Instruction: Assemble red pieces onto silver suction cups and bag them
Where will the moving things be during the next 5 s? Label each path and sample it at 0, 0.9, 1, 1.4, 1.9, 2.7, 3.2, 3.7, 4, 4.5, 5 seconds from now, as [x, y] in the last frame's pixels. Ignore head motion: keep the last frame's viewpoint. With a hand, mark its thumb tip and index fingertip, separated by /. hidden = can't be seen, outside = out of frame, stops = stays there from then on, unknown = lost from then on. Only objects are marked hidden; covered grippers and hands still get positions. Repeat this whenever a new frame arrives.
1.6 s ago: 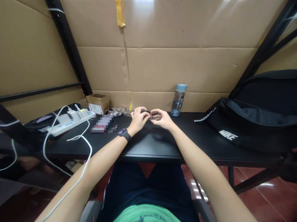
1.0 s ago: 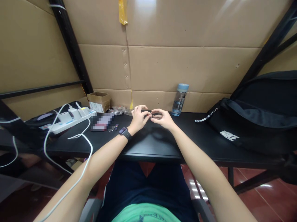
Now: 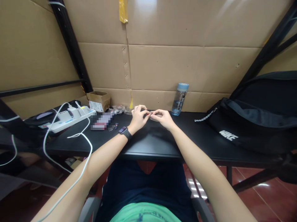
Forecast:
silver suction cup: [153, 115] [153, 116] [153, 116] [153, 117] [153, 120] [152, 128] stops
small red piece: [151, 114] [152, 116] [151, 116] [149, 120] [152, 122] [153, 126] stops
left hand: [149, 115]/[150, 115] [151, 117]/[153, 112] [152, 121]/[154, 111] [153, 123]/[153, 116] [150, 127]/[152, 121] [153, 127]/[153, 126] [152, 127]/[152, 126] [138, 117]/[141, 116] [134, 120]/[139, 118] [140, 122]/[140, 122] [142, 118]/[143, 118]
right hand: [152, 116]/[153, 116] [154, 117]/[154, 118] [154, 117]/[154, 118] [153, 119]/[153, 119] [155, 121]/[155, 121] [154, 125]/[154, 125] [154, 126]/[154, 126] [165, 118]/[162, 117] [167, 125]/[165, 120] stops

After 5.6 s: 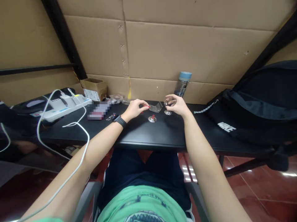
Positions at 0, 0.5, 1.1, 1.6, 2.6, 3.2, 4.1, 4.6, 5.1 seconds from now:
silver suction cup: [167, 103] [150, 104] [151, 104] [150, 105] [151, 105] [152, 106] [150, 113] [148, 117] [147, 119]
small red piece: [148, 107] [148, 103] [149, 104] [148, 105] [150, 105] [151, 107] [149, 111] [147, 114] [147, 116]
left hand: [149, 108]/[149, 108] [149, 105]/[149, 105] [149, 106]/[149, 106] [148, 107]/[149, 107] [149, 106]/[149, 106] [151, 109]/[150, 105] [149, 111]/[149, 112] [147, 113]/[146, 114] [147, 117]/[146, 117]
right hand: [166, 108]/[165, 99] [151, 111]/[150, 101] [150, 110]/[150, 101] [150, 111]/[149, 102] [151, 107]/[151, 106] [151, 107]/[151, 108] [151, 110]/[151, 110] [154, 118]/[154, 119] [156, 118]/[155, 119]

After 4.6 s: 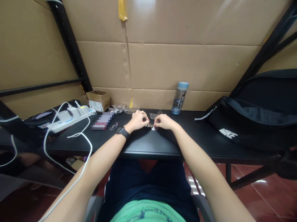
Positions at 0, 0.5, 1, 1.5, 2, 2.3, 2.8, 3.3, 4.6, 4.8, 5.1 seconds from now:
silver suction cup: [154, 128] [154, 128] [155, 124] [153, 119] [151, 122] [151, 122] [151, 122] [171, 108] [167, 120] stops
silver suction cup: [149, 125] [149, 127] [149, 124] [151, 119] [150, 122] [150, 122] [150, 122] hidden hidden hidden hidden
small clear plastic bag: [155, 115] [155, 115] [155, 115] [155, 115] [155, 115] [155, 115] [155, 115] [155, 115] [159, 120] stops
left hand: [148, 121]/[147, 123] [148, 126]/[147, 125] [150, 121]/[149, 121] [149, 119]/[149, 119] [149, 123]/[149, 121] [149, 123]/[147, 118] [149, 123]/[147, 118] [146, 119]/[148, 116] [161, 131]/[163, 128] stops
right hand: [155, 126]/[155, 127] [157, 126]/[156, 127] [157, 122]/[157, 124] [154, 120]/[154, 121] [152, 123]/[152, 120] [151, 128]/[150, 120] [150, 127]/[151, 121] [169, 112]/[170, 105] [168, 126]/[166, 122] [169, 127]/[169, 125] [168, 127]/[167, 125]

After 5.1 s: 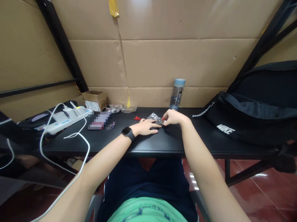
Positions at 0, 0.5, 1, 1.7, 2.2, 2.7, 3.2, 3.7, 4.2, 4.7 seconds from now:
left hand: [158, 131]/[161, 127] [158, 132]/[161, 127] [159, 132]/[161, 127] [159, 132]/[161, 127] [158, 132]/[161, 127] [158, 133]/[161, 127] [156, 133]/[160, 127] [149, 123]/[154, 119] [149, 122]/[149, 120] [149, 117]/[147, 121]
right hand: [165, 125]/[164, 123] [165, 126]/[164, 124] [165, 126]/[163, 125] [163, 126]/[161, 122] [163, 123]/[161, 121] [156, 121]/[160, 119] [156, 120]/[158, 117] [163, 122]/[159, 119] [157, 122]/[157, 121] [161, 118]/[161, 121]

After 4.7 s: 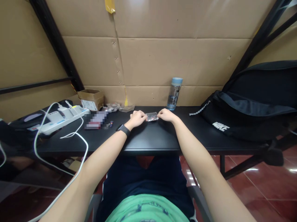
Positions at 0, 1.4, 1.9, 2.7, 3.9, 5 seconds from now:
small clear plastic bag: [152, 117] [149, 115] [149, 111] [150, 110] [129, 103] hidden
left hand: [147, 116]/[145, 120] [149, 118]/[148, 119] [148, 111]/[146, 114] [146, 110]/[145, 113] [129, 101]/[129, 103] [132, 110]/[133, 106]
right hand: [159, 116]/[159, 119] [151, 117]/[150, 118] [150, 111]/[150, 114] [150, 116]/[151, 112] [153, 115]/[153, 109] [158, 111]/[157, 109]

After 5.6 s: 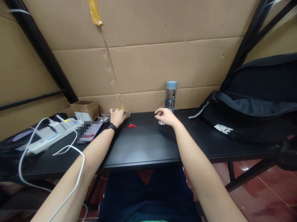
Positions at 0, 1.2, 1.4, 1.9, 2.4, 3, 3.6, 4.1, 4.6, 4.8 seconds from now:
stack of clear plastic bags: [126, 115] [146, 121] [146, 121] [143, 119] [131, 116] [130, 116] [130, 116] [130, 116] [130, 116] hidden
small clear plastic bag: hidden hidden [150, 121] [158, 112] [144, 121] [145, 119] stops
left hand: [125, 114]/[126, 114] [145, 128]/[146, 126] [145, 128]/[147, 126] [142, 125]/[142, 124] [133, 119]/[133, 120] [143, 125]/[146, 121] [145, 127]/[146, 124] [132, 124]/[134, 124] [136, 126]/[136, 127] [137, 122]/[137, 124]
right hand: [156, 117]/[155, 115] [156, 122]/[154, 122] [157, 118]/[155, 119] [164, 110]/[162, 111] [156, 119]/[152, 118] [158, 120]/[152, 120] [161, 120]/[159, 116] [161, 124]/[159, 120] [163, 124]/[162, 119] [162, 123]/[162, 118]

